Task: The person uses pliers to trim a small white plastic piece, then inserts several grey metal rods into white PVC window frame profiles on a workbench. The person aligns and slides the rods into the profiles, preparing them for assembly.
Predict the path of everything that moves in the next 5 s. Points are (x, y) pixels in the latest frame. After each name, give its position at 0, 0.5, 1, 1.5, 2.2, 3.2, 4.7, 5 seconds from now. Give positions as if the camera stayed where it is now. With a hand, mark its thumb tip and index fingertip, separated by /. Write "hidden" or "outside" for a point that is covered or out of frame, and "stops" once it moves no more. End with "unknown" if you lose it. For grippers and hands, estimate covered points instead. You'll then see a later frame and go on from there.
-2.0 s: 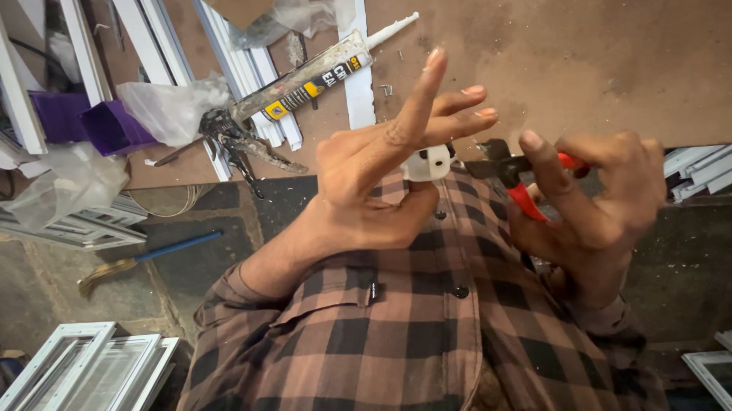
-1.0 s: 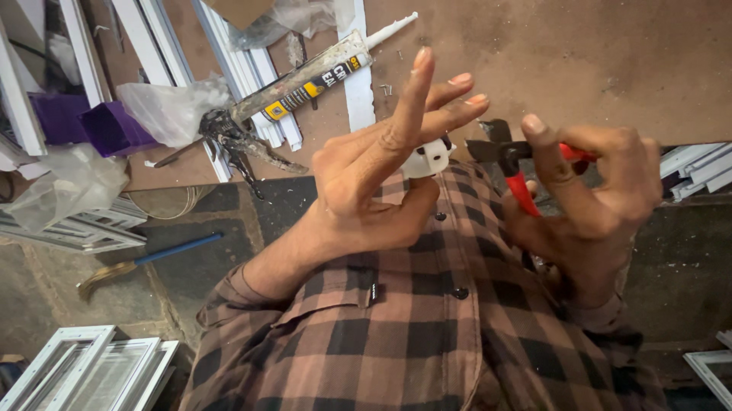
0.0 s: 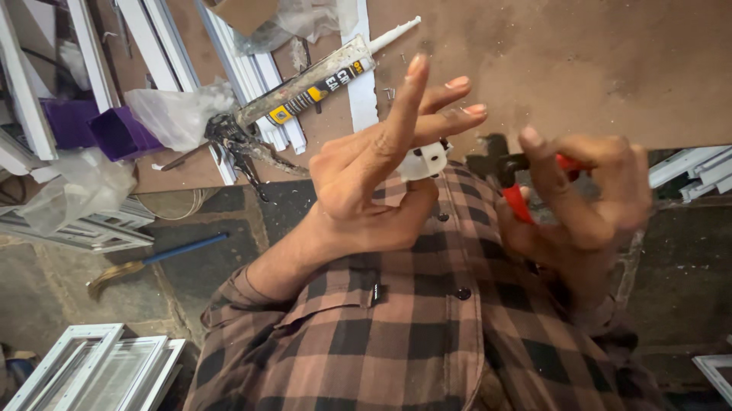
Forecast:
small white plastic piece: (423, 161) (428, 169) (443, 172) (450, 168) (473, 156) (453, 179) (441, 211) (440, 211)
red-handled pliers: (510, 168) (637, 117) (532, 107) (535, 114) (548, 105) (533, 120) (536, 204) (533, 200)
left hand: (414, 164)/(425, 65) (420, 174)/(421, 69) (429, 180)/(453, 86) (442, 163)/(479, 105) (465, 173)/(409, 71) (460, 192)/(448, 151) (465, 234)/(442, 175) (462, 232)/(439, 178)
right hand: (502, 192)/(532, 140) (556, 175)/(611, 73) (484, 184)/(486, 73) (476, 188)/(486, 74) (485, 173)/(507, 91) (484, 191)/(489, 107) (562, 208)/(533, 183) (553, 195)/(534, 171)

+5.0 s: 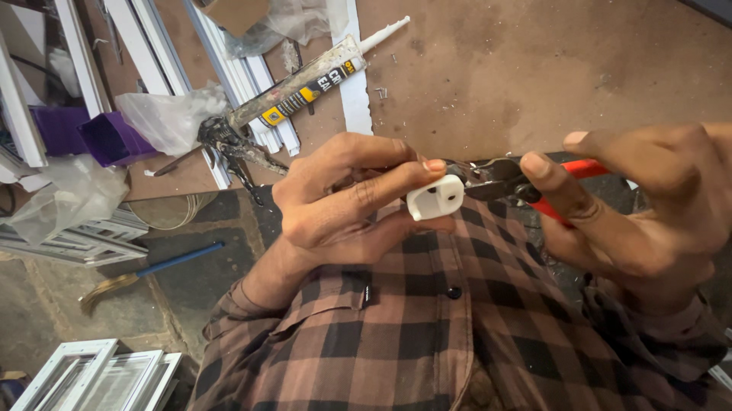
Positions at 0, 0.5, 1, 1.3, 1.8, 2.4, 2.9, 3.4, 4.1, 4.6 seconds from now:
small white plastic piece: (436, 198) (432, 211) (426, 217) (412, 196) (418, 194) (413, 199) (424, 203) (406, 191) (418, 194) (413, 202)
red-handled pliers: (528, 188) (530, 205) (551, 189) (631, 212) (514, 190) (509, 182) (516, 178) (594, 156) (498, 190) (490, 195)
left hand: (459, 220)/(434, 163) (440, 243)/(440, 177) (431, 241)/(433, 189) (419, 236)/(418, 163) (431, 224)/(416, 159) (433, 213)/(410, 167) (442, 217)/(420, 174) (425, 223)/(399, 157) (426, 231)/(409, 157) (418, 236)/(408, 168)
right hand: (547, 184)/(527, 158) (534, 199)/(518, 179) (573, 191)/(557, 169) (577, 214)/(577, 184) (507, 204)/(508, 165) (518, 192)/(505, 152) (562, 173)/(505, 159) (602, 170)/(600, 135) (478, 198)/(495, 160) (469, 202)/(485, 165)

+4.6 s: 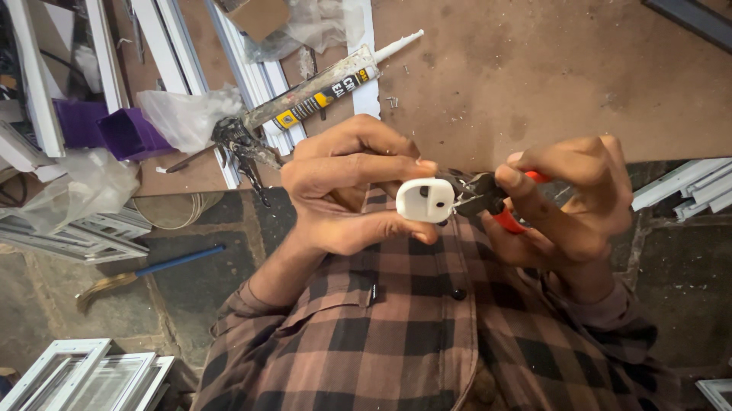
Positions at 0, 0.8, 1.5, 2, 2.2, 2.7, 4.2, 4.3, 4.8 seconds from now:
small white plastic piece: (426, 200) (430, 192) (444, 180) (444, 181) (444, 182) (441, 183) (452, 179) (450, 182) (416, 166)
red-handled pliers: (499, 199) (506, 200) (514, 188) (498, 186) (497, 187) (489, 184) (514, 186) (507, 184) (487, 144)
left hand: (429, 234)/(422, 167) (446, 217)/(420, 162) (452, 175)/(437, 158) (447, 165)/(435, 161) (448, 169)/(437, 163) (452, 181)/(432, 165) (453, 178)/(450, 154) (457, 190)/(443, 159) (389, 178)/(391, 140)
right hand: (477, 206)/(495, 169) (485, 211)/(503, 173) (495, 208)/(519, 142) (491, 209)/(493, 147) (488, 210)/(491, 147) (484, 205)/(482, 146) (507, 208)/(505, 153) (500, 201)/(491, 149) (490, 181)/(482, 123)

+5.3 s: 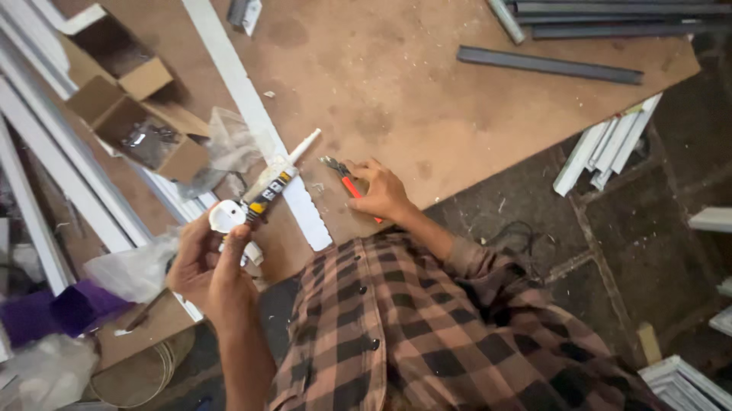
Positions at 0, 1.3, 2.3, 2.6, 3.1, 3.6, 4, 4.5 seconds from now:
small white plastic piece: (228, 216) (180, 208) stops
red-handled pliers: (348, 176) (341, 131) stops
metal hammer: (503, 16) (503, 16) (503, 16) (503, 16) outside outside outside (281, 17)
left hand: (243, 222)/(217, 207) (172, 221)/(170, 215) (173, 244)/(167, 230) (279, 202)/(274, 190) (365, 151)/(354, 141) (331, 131)/(321, 118) (314, 171)/(304, 158) (285, 159)/(271, 149)
right hand: (353, 204)/(348, 163) (344, 137)/(369, 92) (450, 168)/(482, 140) (504, 90)/(515, 76) (468, 45)/(490, 18) (445, 50)/(458, 25) (394, 31)/(402, 7) (314, 83)/(305, 70)

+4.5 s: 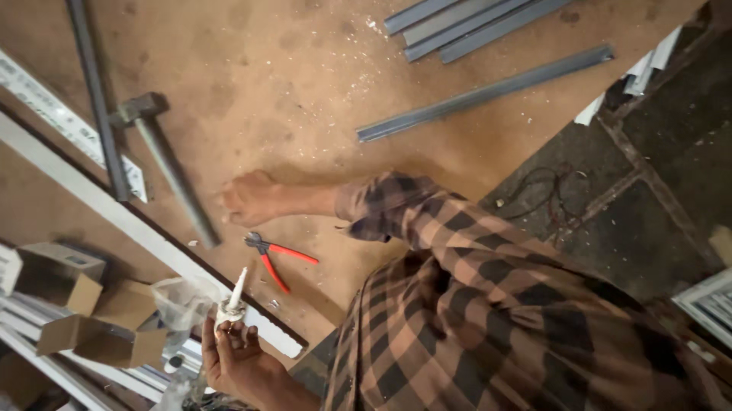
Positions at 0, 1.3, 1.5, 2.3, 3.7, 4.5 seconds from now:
short grey metal rod: (486, 94) (545, 69) (576, 52) (582, 42) stops
white PVC frame profile: outside outside outside outside outside (310, 100)
left hand: (217, 332)/(206, 319) (242, 307)/(230, 294) (234, 298)/(222, 284) (236, 288)/(227, 274) (217, 279)/(209, 268) (238, 288)/(229, 275)
right hand: (224, 221)/(214, 203) (498, 87)/(504, 71) (526, 63)/(528, 47) (539, 50)/(530, 19) (305, 20)/outside (388, 154)/(381, 129)

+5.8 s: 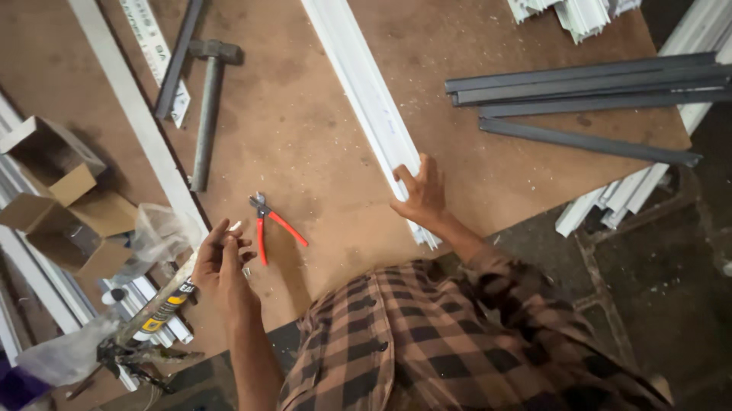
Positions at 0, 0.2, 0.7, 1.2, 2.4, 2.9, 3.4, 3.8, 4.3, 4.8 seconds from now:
white PVC frame profile: (368, 105) (366, 110) (361, 114) (352, 91) stops
long grey metal rod: (581, 72) (581, 72) (581, 72) (581, 72) (581, 72) (586, 61) (584, 58) (573, 59) (578, 57) (617, 32)
left hand: (230, 237)/(226, 221) (248, 235)/(245, 220) (242, 241)/(238, 226) (245, 238)/(241, 223) (432, 144)/(428, 111) (465, 100)/(441, 82) (457, 106)/(433, 84) (454, 101)/(430, 78) (456, 99)/(423, 82) (434, 80)/(399, 53)
right hand: (395, 200)/(399, 176) (389, 192)/(391, 169) (379, 175)/(404, 143) (471, 137)/(482, 118) (493, 126)/(515, 89) (480, 185)/(513, 166) (522, 148)/(580, 127) (503, 163)/(552, 139) (516, 163)/(566, 142) (548, 130)/(620, 126)

